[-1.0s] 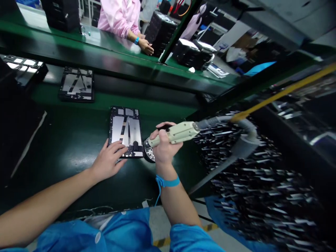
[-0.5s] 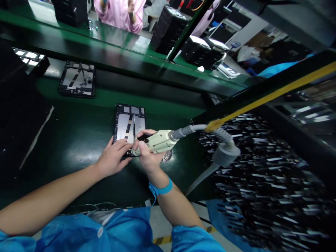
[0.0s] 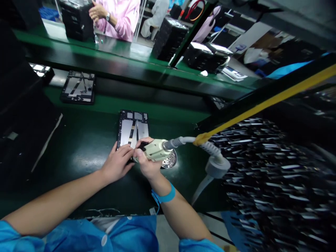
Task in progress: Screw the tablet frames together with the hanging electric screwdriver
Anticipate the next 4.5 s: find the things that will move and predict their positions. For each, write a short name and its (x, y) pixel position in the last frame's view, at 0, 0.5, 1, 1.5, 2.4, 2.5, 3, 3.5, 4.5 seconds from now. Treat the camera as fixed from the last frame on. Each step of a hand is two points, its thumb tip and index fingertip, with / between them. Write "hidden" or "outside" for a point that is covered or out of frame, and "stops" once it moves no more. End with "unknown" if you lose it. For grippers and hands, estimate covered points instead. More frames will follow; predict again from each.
pale green electric screwdriver: (155, 150) (167, 146) (167, 146) (167, 142) (179, 136) (178, 137) (178, 136) (180, 139) (181, 138)
black and silver tablet frame: (133, 133) (130, 95) (144, 95) stops
black and silver tablet frame: (79, 87) (79, 87) (78, 80) (85, 75) (127, 150) (131, 157) (134, 135) stops
left hand: (132, 162)/(136, 153) (126, 111)/(124, 103) (68, 87)/(61, 90) (69, 77)/(66, 79) unknown
right hand: (136, 149)/(140, 141) (151, 143)/(154, 139) (154, 144)/(155, 140) (156, 142)/(156, 138) (167, 137)/(167, 134) (166, 138)/(167, 135) (165, 139)/(167, 137) stops

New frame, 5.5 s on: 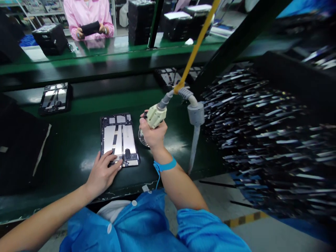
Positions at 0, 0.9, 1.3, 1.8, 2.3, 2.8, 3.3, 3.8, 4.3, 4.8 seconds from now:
pale green electric screwdriver: (155, 115) (159, 113) (159, 113) (145, 122) (137, 128) (159, 117) (162, 112) (161, 112) (137, 125) (132, 128)
left hand: (116, 165)/(122, 160) (120, 149)/(123, 146) (119, 150)/(123, 146) (121, 146)/(124, 144) (121, 147)/(124, 143) (120, 147)/(123, 144) (120, 147)/(123, 144) (120, 147)/(123, 144) (123, 149)/(123, 141) (122, 148)/(123, 141)
right hand: (141, 119)/(143, 115) (144, 115)/(148, 112) (144, 114)/(148, 112) (130, 123)/(133, 118) (121, 131)/(124, 125) (139, 119)/(142, 115) (148, 113)/(151, 111) (147, 113)/(151, 111) (121, 128)/(126, 121) (117, 133)/(120, 124)

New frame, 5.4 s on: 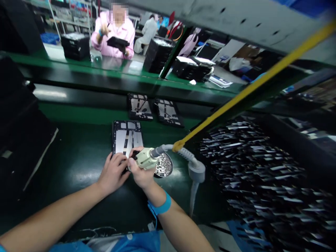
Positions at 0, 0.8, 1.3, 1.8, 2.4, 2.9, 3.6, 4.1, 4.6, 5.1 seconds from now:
pale green electric screwdriver: (160, 156) (169, 155) (160, 154) (168, 149) (172, 144) (172, 143) (173, 145) (173, 147) (178, 148) (180, 147)
black and silver tablet frame: (128, 140) (91, 101) (77, 98) stops
black and silver tablet frame: (140, 106) (140, 106) (137, 114) (133, 123) (131, 172) (133, 169) stops
left hand: (127, 169)/(130, 162) (106, 117)/(104, 112) unknown

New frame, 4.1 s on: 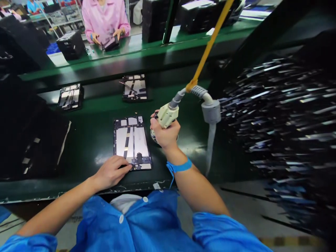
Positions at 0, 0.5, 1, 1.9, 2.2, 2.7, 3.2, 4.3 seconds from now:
pale green electric screwdriver: (167, 115) (172, 115) (176, 114) (176, 114) (175, 114) (150, 127) (149, 128) (178, 112)
left hand: (126, 171)/(133, 168) (130, 170)/(136, 167) (131, 160)/(135, 157) (131, 148)/(135, 145) stops
right hand: (152, 119)/(154, 115) (155, 118)/(157, 114) (159, 115)/(162, 111) (159, 116)/(164, 111) (160, 116)/(165, 111) (135, 130)/(138, 123) (133, 132)/(135, 126) (161, 113)/(166, 111)

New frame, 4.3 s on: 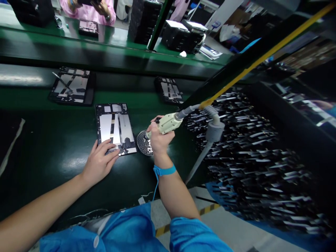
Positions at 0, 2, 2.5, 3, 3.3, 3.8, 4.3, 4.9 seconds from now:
pale green electric screwdriver: (169, 123) (151, 134) (147, 134) (152, 127) (171, 119) (163, 125) (164, 125) (167, 125)
black and silver tablet frame: (72, 86) (46, 83) (55, 84) (62, 81) (103, 138) (115, 135) stops
left hand: (115, 156)/(119, 152) (65, 80)/(58, 78) (42, 88)/(39, 93) (41, 85)/(38, 83) (82, 142)/(79, 133) (115, 171)/(113, 166) (107, 197)/(114, 191) (105, 193)/(117, 188)
right hand: (152, 122)/(156, 119) (135, 133)/(138, 128) (134, 135)/(135, 129) (139, 129)/(140, 122) (155, 121)/(155, 115) (149, 127)/(152, 122) stops

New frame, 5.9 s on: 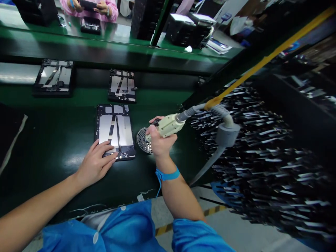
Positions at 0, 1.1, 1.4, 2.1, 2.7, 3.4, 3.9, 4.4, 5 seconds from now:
pale green electric screwdriver: (169, 125) (172, 127) (150, 140) (141, 145) (172, 135) (167, 124) (165, 131) (135, 142) (132, 147)
right hand: (150, 125)/(153, 121) (153, 125)/(155, 121) (130, 140)/(134, 130) (119, 149)/(122, 139) (148, 132)/(151, 126) (150, 124)/(153, 121) (144, 130)/(148, 124) (115, 144)/(118, 135) (111, 150)/(113, 140)

